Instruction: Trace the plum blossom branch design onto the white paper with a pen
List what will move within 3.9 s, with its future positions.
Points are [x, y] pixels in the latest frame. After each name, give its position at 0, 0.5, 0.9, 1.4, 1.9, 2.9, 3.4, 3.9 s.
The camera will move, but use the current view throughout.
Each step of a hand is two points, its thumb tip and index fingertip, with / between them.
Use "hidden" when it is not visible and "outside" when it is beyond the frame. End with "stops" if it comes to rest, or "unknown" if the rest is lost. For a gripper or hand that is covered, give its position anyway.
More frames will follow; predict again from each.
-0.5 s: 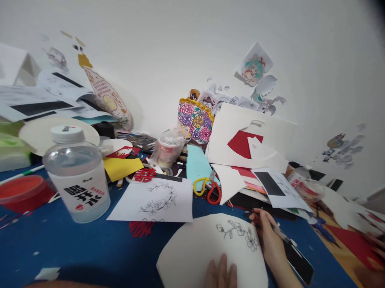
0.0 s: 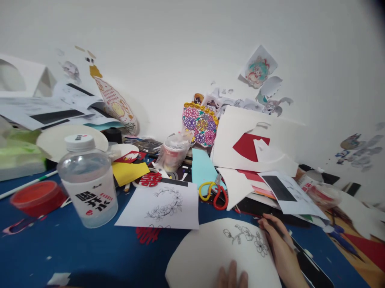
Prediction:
white fan-shaped paper with flower drawing: [224, 256] [217, 258] [210, 258] [218, 262] [225, 269] [231, 265] [226, 252] [228, 236]
black pen: [282, 235] [291, 274] outside [270, 279] [273, 278] [292, 283] outside outside
right hand: [264, 221]/[264, 216] [269, 251]/[269, 242] [257, 280]/[249, 257] [257, 268]/[247, 249] [260, 260]/[257, 243] [273, 259]/[274, 249] [287, 263]/[295, 258] [298, 269]/[308, 266]

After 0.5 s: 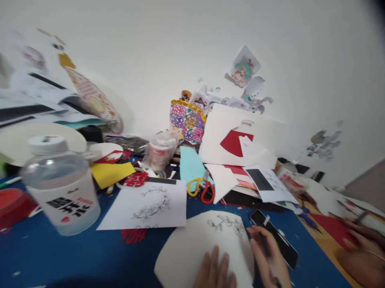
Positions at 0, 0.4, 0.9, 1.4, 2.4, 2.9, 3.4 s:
white fan-shaped paper with flower drawing: [206, 248] [199, 248] [207, 251] [213, 256] [218, 252] [213, 241] [215, 227]
black pen: [267, 252] [247, 279] [250, 259] [253, 258] [268, 260] [282, 276] [283, 279]
left hand: [231, 280]/[233, 270] outside/[224, 266] outside/[215, 277] outside/[215, 281] outside/[221, 280] [194, 274]/[219, 263] [188, 208]/[188, 199]
right hand: [250, 236]/[251, 228] [239, 262]/[233, 242] [239, 251]/[232, 236] [242, 244]/[240, 230] [253, 242]/[254, 233] [264, 243]/[270, 238] [272, 247]/[280, 244]

